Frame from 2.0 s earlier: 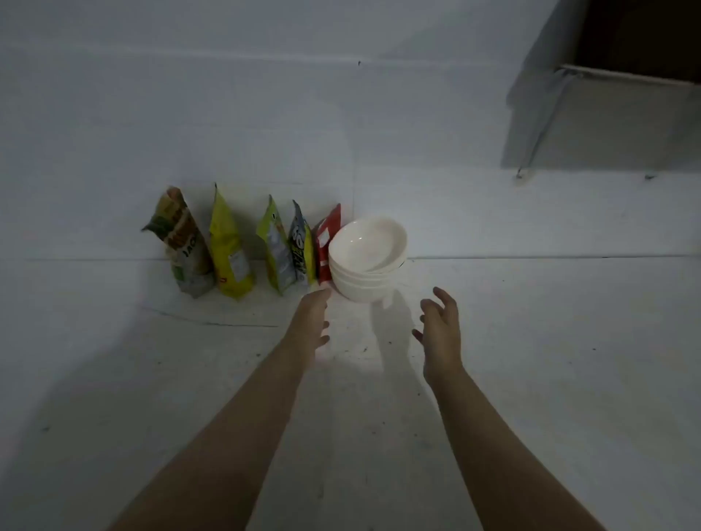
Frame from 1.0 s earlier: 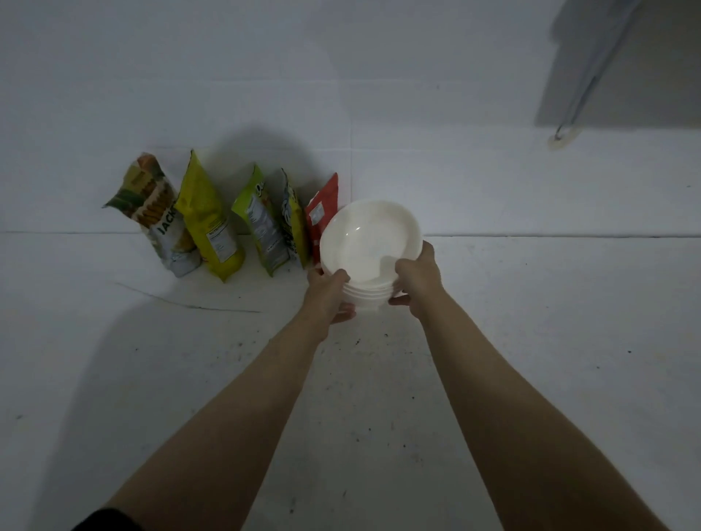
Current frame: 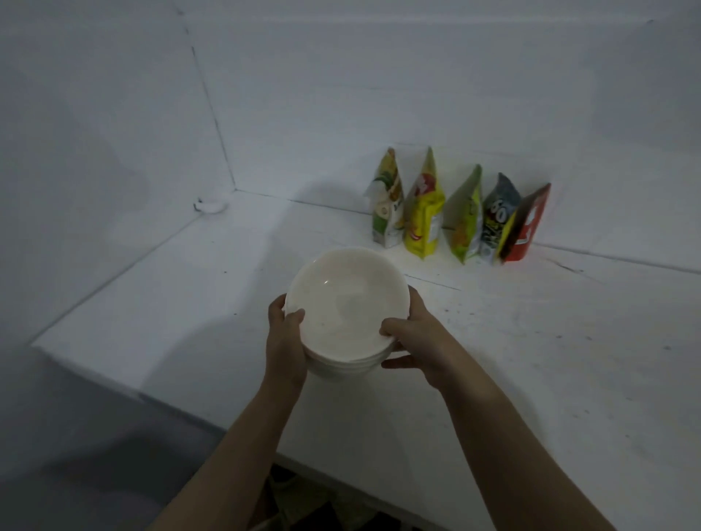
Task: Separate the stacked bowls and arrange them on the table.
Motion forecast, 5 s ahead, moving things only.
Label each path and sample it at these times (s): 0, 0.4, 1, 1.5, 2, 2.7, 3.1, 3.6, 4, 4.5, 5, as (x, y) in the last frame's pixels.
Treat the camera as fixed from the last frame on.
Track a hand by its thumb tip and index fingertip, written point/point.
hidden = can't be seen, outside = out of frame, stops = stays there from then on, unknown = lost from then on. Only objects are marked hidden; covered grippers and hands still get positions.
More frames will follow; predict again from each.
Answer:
shallow white bowl: (347, 303) (286, 314) (291, 273) (407, 285) (601, 337) outside stops
shallow white bowl: hidden hidden hidden hidden (507, 335) (561, 352) (553, 348) (562, 318) (556, 319) stops
shallow white bowl: hidden hidden hidden hidden hidden hidden hidden (482, 334) (504, 347) (467, 327) (424, 278)
large cream bowl: (344, 371) (282, 377) (286, 365) (286, 365) (286, 365) (286, 365) (286, 365) (286, 365) (286, 365) (286, 365) hidden
left hand: (302, 311)/(297, 296) (236, 319)/(242, 307) (207, 268)/(229, 254) (334, 248)/(372, 251) (493, 312)/(493, 314) (535, 338)/(523, 335) (528, 341)/(516, 337) (439, 327)/(427, 326) (460, 341)/(450, 332) (415, 322)/(406, 314) (299, 229)/(291, 231)
right hand: (383, 330)/(387, 285) (317, 323)/(320, 278) (321, 281)/(316, 227) (436, 310)/(458, 246) outside outside (618, 364)/(628, 335) (599, 348)/(609, 332) (614, 358)/(604, 361) (515, 337)/(515, 297) (431, 305)/(459, 294)

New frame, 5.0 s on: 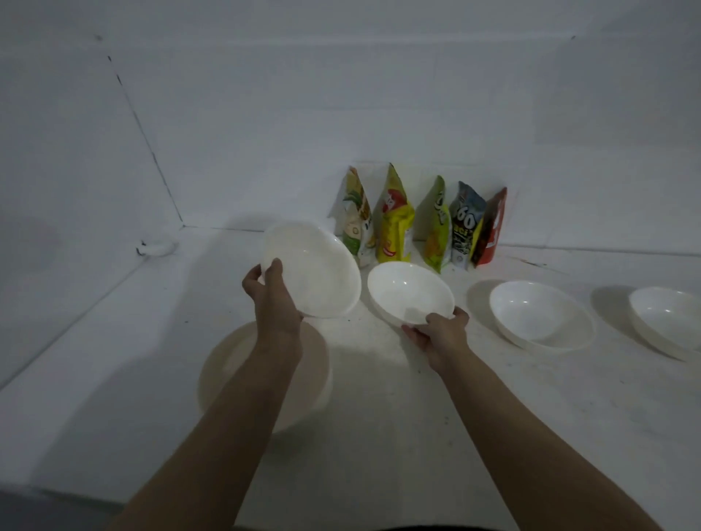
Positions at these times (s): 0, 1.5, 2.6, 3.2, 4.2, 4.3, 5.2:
shallow white bowl: (411, 294) (397, 294) stops
shallow white bowl: (311, 269) (294, 285) stops
large cream bowl: (265, 374) (265, 374) (350, 383) (370, 376) (448, 329) (471, 337) (666, 376)
large cream bowl: hidden hidden (347, 384) (354, 375) (411, 336) (426, 342) (629, 393)
large cream bowl: hidden hidden (304, 383) (306, 374) (327, 357) stops
left hand: (276, 263)/(266, 266) (248, 299)/(253, 302) (344, 331)/(351, 309) (314, 322)/(322, 307) (377, 352)/(386, 276) (405, 388)/(421, 295) outside/(693, 341)
right hand: (424, 322)/(447, 306) (327, 317)/(324, 317) (352, 313)/(325, 322) (365, 313)/(357, 331) (403, 312)/(387, 337) (422, 319)/(412, 347) (688, 363)/(650, 396)

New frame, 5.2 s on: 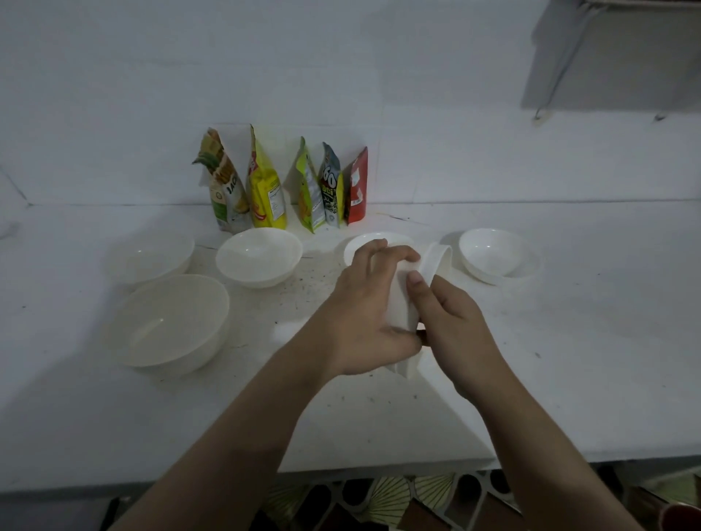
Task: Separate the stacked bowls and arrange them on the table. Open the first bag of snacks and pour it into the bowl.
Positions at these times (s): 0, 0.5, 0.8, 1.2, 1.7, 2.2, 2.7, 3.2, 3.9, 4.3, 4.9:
large cream bowl: (434, 290) (493, 286) (479, 310) (288, 306) stops
large cream bowl: (404, 307) (347, 311) (336, 310) (334, 313) (328, 311) stops
beige and green snack bag: (223, 181) (223, 181) (223, 181) (223, 181) (223, 181) (220, 179) (231, 183) (146, 156) outside (5, 318) outside
left hand: (421, 340)/(420, 254) (310, 292)/(305, 292) (294, 306)/(293, 300) (291, 301)/(287, 280) (274, 213)/(283, 204) (215, 152)/(201, 153) (200, 148)/(210, 162) (66, 126)/(94, 145) outside outside outside
right hand: (413, 272)/(395, 303) (454, 295)/(464, 320) (446, 337)/(450, 352) (433, 306)/(435, 293) (325, 200)/(333, 219) (260, 149)/(255, 151) (234, 161)/(235, 159) (170, 162)/(161, 154) outside outside outside

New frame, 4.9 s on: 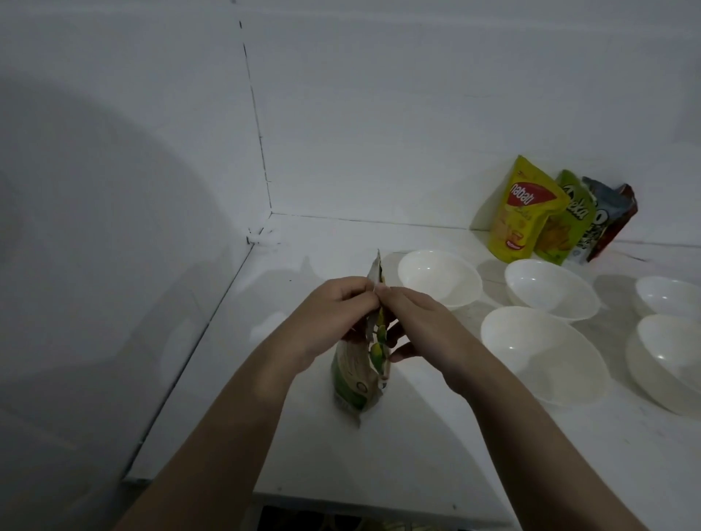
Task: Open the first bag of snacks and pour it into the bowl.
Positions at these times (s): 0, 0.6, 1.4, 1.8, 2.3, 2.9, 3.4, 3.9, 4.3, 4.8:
beige and green snack bag: (365, 345) (364, 299) (389, 266) (401, 231) (392, 229) (394, 223) (389, 223) (381, 217) (377, 217) (375, 215)
left hand: (379, 291)/(385, 313) (310, 272)/(308, 302) (350, 259)/(367, 251) (345, 212)/(358, 219) (344, 189)/(351, 206) (350, 178)/(354, 196) (344, 176)/(348, 193) (333, 176)/(340, 190) (328, 174)/(335, 191) (324, 173)/(331, 186)
right hand: (379, 283)/(364, 310) (404, 270)/(412, 296) (460, 238)/(453, 251) (454, 196)/(443, 191) (457, 207)/(454, 210) (452, 217)/(450, 223) (448, 212)/(448, 220) (442, 205)/(442, 213) (437, 207)/(436, 214) (436, 201)/(435, 208)

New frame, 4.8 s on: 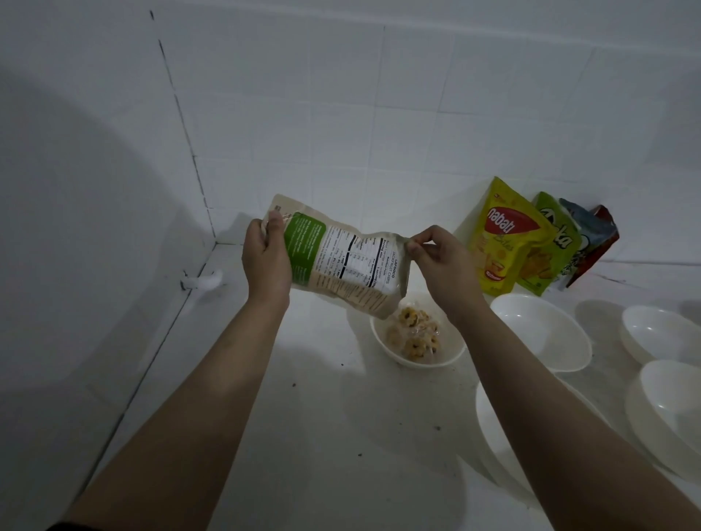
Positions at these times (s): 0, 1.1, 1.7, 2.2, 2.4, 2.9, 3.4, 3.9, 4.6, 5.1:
beige and green snack bag: (338, 258) (511, 275) (550, 271) (561, 269) (566, 267) (618, 256) (666, 261) (693, 274) (656, 297) (682, 271)
left hand: (271, 212)/(280, 229) (475, 222)/(475, 250) (531, 217)/(528, 252) (540, 219)/(537, 254) (542, 216)/(537, 251) (609, 238)/(547, 222) (660, 229)/(637, 217) (684, 231)/(648, 224) (653, 220)/(641, 226) (634, 286)/(616, 265)
right hand: (412, 242)/(411, 251) (569, 271)/(561, 271) (584, 270)/(581, 274) (602, 259)/(597, 264) (601, 257)/(608, 265) (639, 252)/(639, 267) outside outside outside outside

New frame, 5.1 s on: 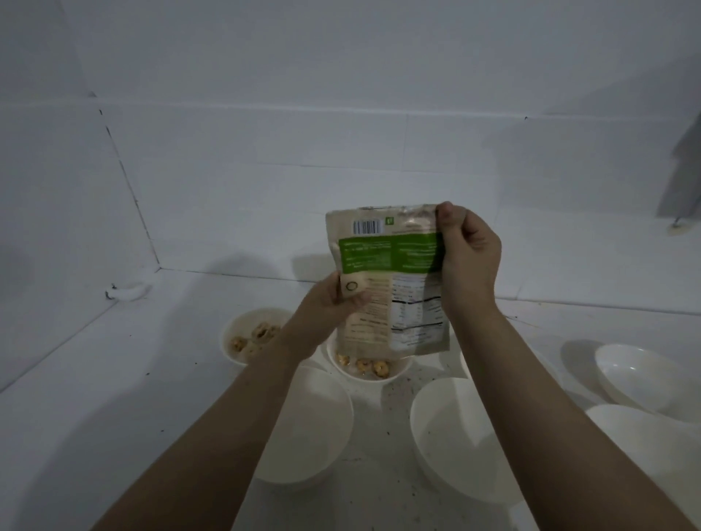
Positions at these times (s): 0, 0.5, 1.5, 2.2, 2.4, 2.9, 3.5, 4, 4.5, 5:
beige and green snack bag: (390, 281) (385, 268) (334, 268) (662, 397) outside hidden hidden outside outside hidden
left hand: (368, 296)/(369, 280) (355, 323)/(355, 302) (306, 253)/(302, 250) (510, 356)/(523, 352) outside outside outside outside outside outside
right hand: (446, 207)/(428, 230) (437, 208)/(418, 226) (380, 316)/(384, 313) (679, 498)/(684, 481) outside unknown

